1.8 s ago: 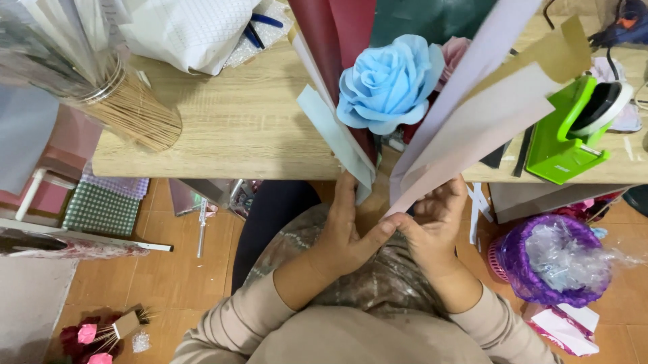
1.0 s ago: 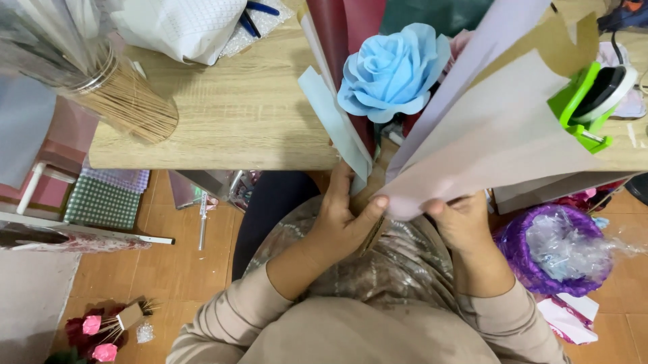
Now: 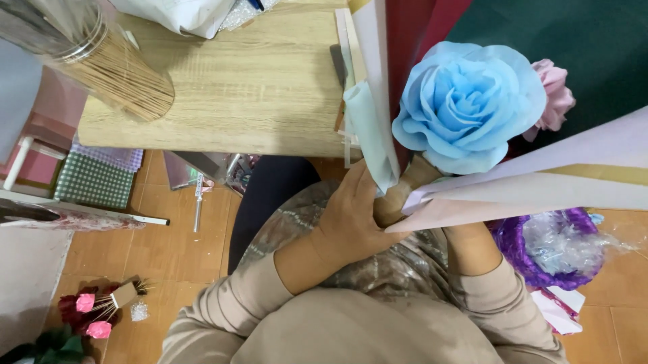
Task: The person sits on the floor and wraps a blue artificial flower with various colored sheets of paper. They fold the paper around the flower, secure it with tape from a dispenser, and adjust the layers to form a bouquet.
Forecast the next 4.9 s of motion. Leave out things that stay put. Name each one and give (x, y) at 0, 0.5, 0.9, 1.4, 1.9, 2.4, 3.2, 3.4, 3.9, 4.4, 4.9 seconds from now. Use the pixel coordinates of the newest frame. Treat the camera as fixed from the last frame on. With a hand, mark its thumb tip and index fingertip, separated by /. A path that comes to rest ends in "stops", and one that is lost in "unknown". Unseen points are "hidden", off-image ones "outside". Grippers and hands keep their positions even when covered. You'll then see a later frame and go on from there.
blue flower bouquet wrapped in colored paper: (466, 121) (442, 99) (420, 89) (411, 89) (342, 57) (339, 40) (340, 37) (332, 40) (387, 65) (369, 53) (356, 60)
green tape dispenser: (613, 146) (613, 146) (613, 146) (613, 146) (613, 146) (621, 86) (585, 91) stops
strip of clear tape: hidden hidden hidden hidden hidden hidden hidden (621, 122) (573, 139) (511, 160) (427, 189)
left hand: (419, 223)/(384, 156) (411, 212)/(383, 145) (404, 207)/(363, 133) (401, 208)/(354, 134) (371, 167)/(332, 119) (371, 163)/(332, 108) (371, 164)/(331, 112) (373, 161)/(331, 105) (392, 182)/(373, 131) (379, 174)/(357, 128) (374, 166)/(346, 115)
right hand: (412, 190)/(429, 179) (419, 198)/(433, 175) (416, 187)/(428, 179) (407, 176)/(424, 155) (560, 140)/(591, 134) (575, 125)/outside (638, 103)/(632, 108) (618, 128)/(627, 131) (600, 152)/(598, 151) (543, 145)/(550, 142) (421, 192)/(421, 189)

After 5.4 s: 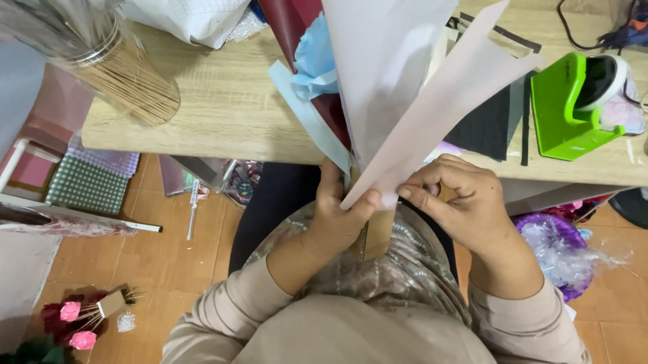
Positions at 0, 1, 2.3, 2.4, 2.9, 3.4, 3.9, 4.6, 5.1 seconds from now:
blue flower bouquet wrapped in colored paper: (359, 86) (376, 82) (415, 111) (418, 113) (404, 114) (334, 94) (342, 99) (328, 110) (273, 115)
strip of clear tape: (395, 196) hidden hidden hidden hidden (418, 171) hidden hidden hidden
left hand: (379, 192)/(343, 133) (398, 200)/(350, 137) (412, 217)/(372, 152) (408, 214)/(379, 158) (400, 205)/(376, 153) (379, 183)/(336, 134) (398, 184)/(371, 136) (410, 185)/(389, 146) (378, 195)/(373, 165)
right hand: (402, 189)/(408, 189) (425, 203)/(437, 169) (432, 198)/(434, 179) (426, 198)/(428, 182) (429, 193)/(423, 188) (446, 173)/(482, 121) (403, 188)/(432, 143) (411, 181)/(455, 123) (420, 212)/(437, 147)

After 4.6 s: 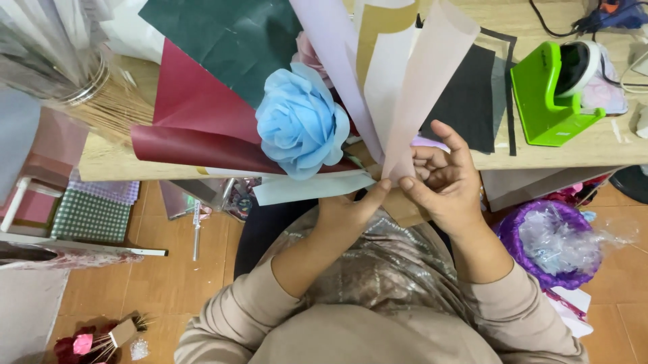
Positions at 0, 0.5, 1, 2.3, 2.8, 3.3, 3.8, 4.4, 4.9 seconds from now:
blue flower bouquet wrapped in colored paper: (314, 121) (261, 131) (347, 124) (316, 87) (317, 88) (294, 92) (267, 138) (254, 181) (260, 186)
strip of clear tape: hidden hidden hidden hidden (584, 105) (570, 131) (444, 175) hidden hidden
left hand: (401, 186)/(376, 150) (371, 199)/(364, 169) (392, 194)/(368, 167) (398, 153)/(378, 155) (387, 164)/(382, 152) (385, 154)/(382, 142) (397, 179)/(399, 153) (390, 170)/(391, 145) (388, 164)/(384, 143)
right hand: (402, 182)/(438, 121) (411, 212)/(420, 147) (417, 158)/(461, 99) (587, 110)/(595, 115) (591, 107)/(592, 114) (568, 136)/(570, 143) (458, 169)/(464, 164) (409, 168)/(441, 162) (408, 167)/(434, 165)

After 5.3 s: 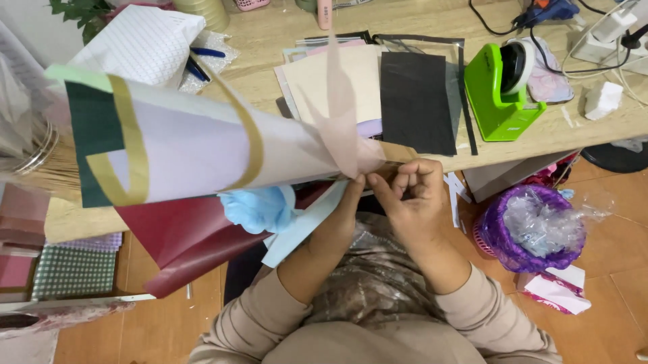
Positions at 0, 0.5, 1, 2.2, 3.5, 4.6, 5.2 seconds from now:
blue flower bouquet wrapped in colored paper: (243, 167) (323, 124) (381, 122) (378, 133) (395, 154) (362, 144) (309, 137)
left hand: (360, 165)/(370, 151) (370, 191)/(358, 179) (376, 206)/(359, 181) (346, 222)/(347, 176) (360, 249)/(359, 222) (353, 225)/(357, 207) (327, 204)/(308, 171)
right hand: (373, 176)/(403, 169) (422, 175)/(436, 170) (401, 183)/(438, 130) (476, 159)/(480, 128) (504, 201)/(487, 190) (440, 183)/(414, 166) (356, 226)/(359, 172)

